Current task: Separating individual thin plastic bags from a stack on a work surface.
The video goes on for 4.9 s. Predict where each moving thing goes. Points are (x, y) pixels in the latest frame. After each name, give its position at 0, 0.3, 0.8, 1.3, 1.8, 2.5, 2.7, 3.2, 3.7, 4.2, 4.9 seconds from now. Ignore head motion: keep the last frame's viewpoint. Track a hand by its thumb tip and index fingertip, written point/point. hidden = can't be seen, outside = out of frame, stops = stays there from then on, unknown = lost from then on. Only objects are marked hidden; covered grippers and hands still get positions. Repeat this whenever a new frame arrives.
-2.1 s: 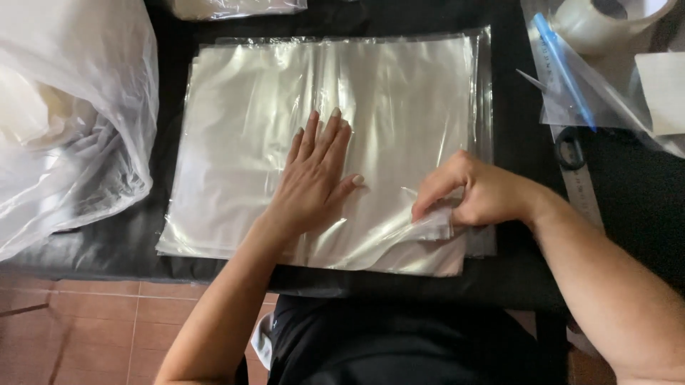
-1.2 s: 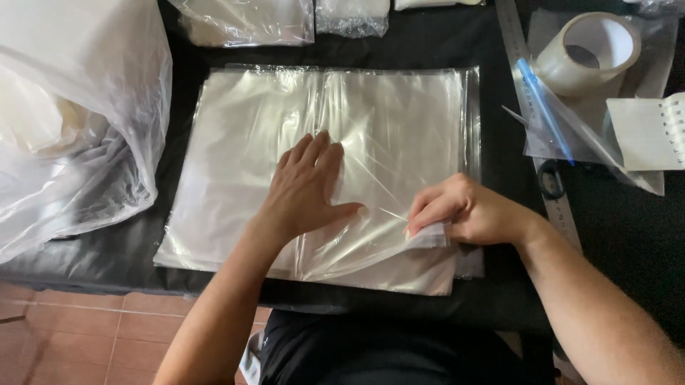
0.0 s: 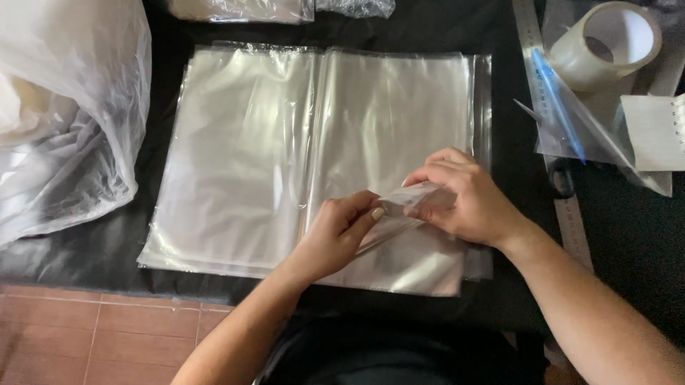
bunch of clear plastic bags: (332, 158) (331, 160) (331, 163) (334, 162) (325, 160) (318, 162) (311, 163) (313, 160) (323, 152) (325, 157) (317, 164)
left hand: (379, 210)/(385, 215) (383, 218)/(385, 212) (384, 260)/(372, 203) (389, 239)/(382, 213) (398, 225)/(359, 227) (399, 213)/(398, 198) (397, 229)/(395, 211) (393, 218)/(383, 218) (436, 291)/(408, 273) (376, 235)/(345, 187) (356, 264)/(337, 218)
right hand: (404, 216)/(408, 188) (404, 216)/(415, 194) (411, 213)/(409, 205) (404, 215)/(408, 219) (403, 212)/(400, 213) (412, 193)/(414, 210) (409, 192)/(406, 209) (405, 203)/(404, 193) (408, 189)/(406, 187) (408, 189)/(401, 185) (425, 207)/(412, 205)

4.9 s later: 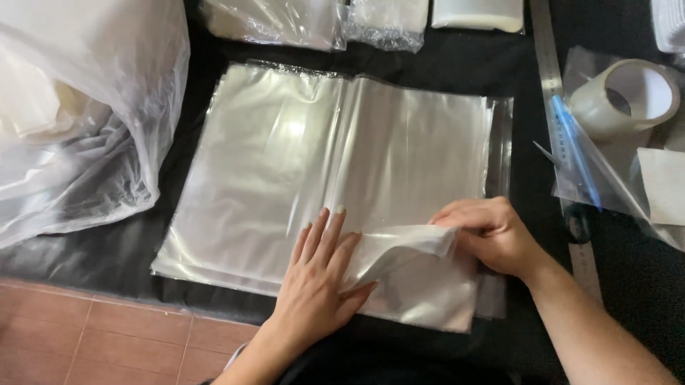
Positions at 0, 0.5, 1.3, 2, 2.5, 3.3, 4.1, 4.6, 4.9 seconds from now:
left hand: (374, 285)/(359, 238) (368, 283)/(334, 225) (435, 215)/(434, 192) (415, 219)/(417, 217) (421, 221)/(424, 211) (424, 223)/(427, 218) (428, 229)/(430, 221) (426, 227)/(428, 223) (427, 223)/(429, 206)
right hand: (449, 236)/(435, 233) (458, 235)/(444, 229) (435, 221)/(425, 222) (432, 226)/(435, 191) (430, 227)/(434, 202) (427, 227)/(436, 227) (439, 230)/(434, 227) (431, 229)/(432, 224) (428, 226)/(430, 213)

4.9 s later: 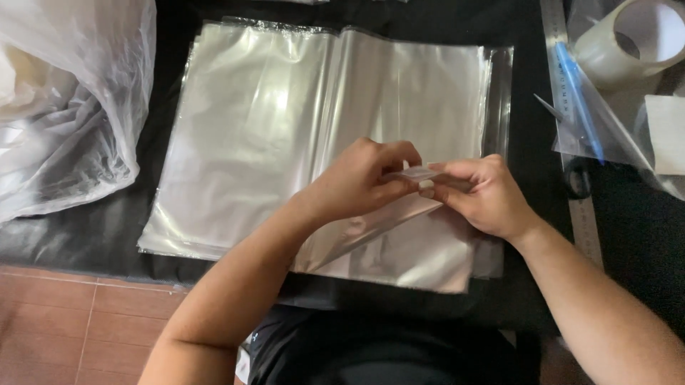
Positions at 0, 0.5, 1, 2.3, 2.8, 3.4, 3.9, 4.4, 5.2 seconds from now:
bunch of clear plastic bags: (334, 141) (340, 143) (344, 142) (346, 147) (350, 147) (345, 147) (344, 148) (342, 150) (349, 146)
left hand: (418, 188)/(420, 171) (428, 202)/(433, 168) (402, 184)/(419, 171) (437, 278)/(438, 266) (423, 265)/(426, 256) (328, 120)/(333, 92) (319, 135)/(326, 120) (345, 138)/(332, 109) (380, 196)/(375, 164)
right hand: (420, 192)/(421, 178) (425, 190)/(419, 180) (413, 196)/(416, 180) (419, 194)/(415, 181) (419, 192)/(413, 181) (417, 193)/(411, 182) (418, 194)/(413, 183) (426, 213)/(423, 203) (431, 206)/(423, 200)

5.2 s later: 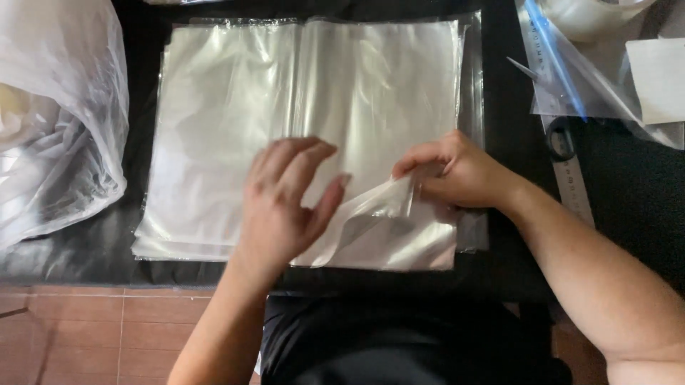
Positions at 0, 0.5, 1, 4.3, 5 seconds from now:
left hand: (346, 183)/(337, 151) (352, 277)/(315, 205) (352, 268)/(319, 209) outside/(428, 359) (359, 229)/(342, 173)

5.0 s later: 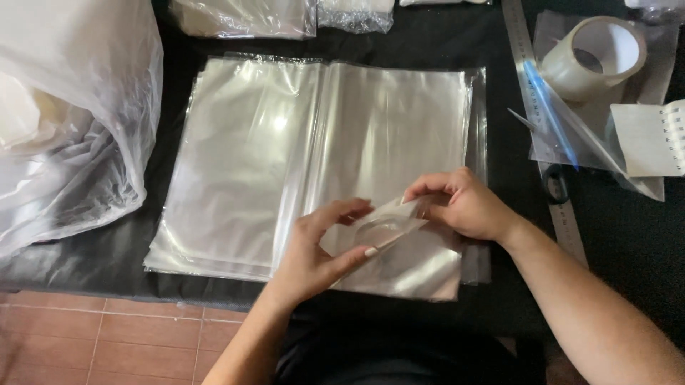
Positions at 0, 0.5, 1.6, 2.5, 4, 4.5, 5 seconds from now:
left hand: (378, 255)/(365, 201) (367, 247)/(376, 237) (421, 281)/(424, 279) (409, 279)/(419, 269) (436, 292)/(440, 284) (408, 266)/(419, 259) (376, 215)/(377, 209)
right hand: (411, 214)/(406, 203) (411, 210)/(405, 203) (407, 212)/(402, 201) (407, 213)/(401, 200) (407, 215)/(398, 198) (406, 218)/(396, 200) (413, 237)/(398, 202)

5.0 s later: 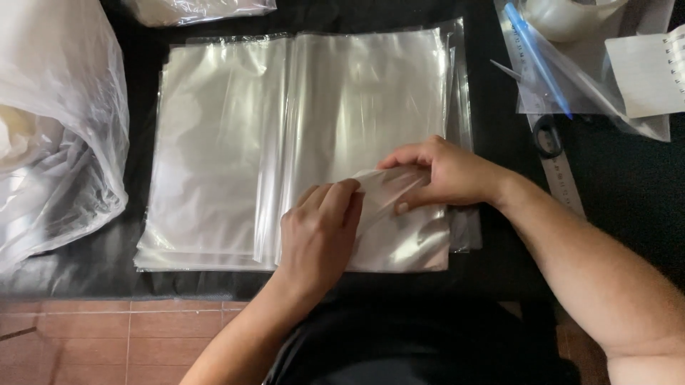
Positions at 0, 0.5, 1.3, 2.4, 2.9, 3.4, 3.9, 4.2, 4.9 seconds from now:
left hand: (354, 192)/(354, 186) (412, 259)/(412, 245) (399, 223)/(392, 220) (366, 188)/(366, 181) (425, 273)/(428, 257) (402, 240)/(389, 233) (373, 198)/(371, 195) (435, 284)/(435, 274) (386, 227)/(391, 216)
right hand: (396, 210)/(379, 176) (389, 192)/(376, 176) (391, 192)/(375, 180) (384, 170)/(375, 178) (387, 193)/(378, 174) (392, 187)/(379, 178) (389, 182)/(377, 179) stops

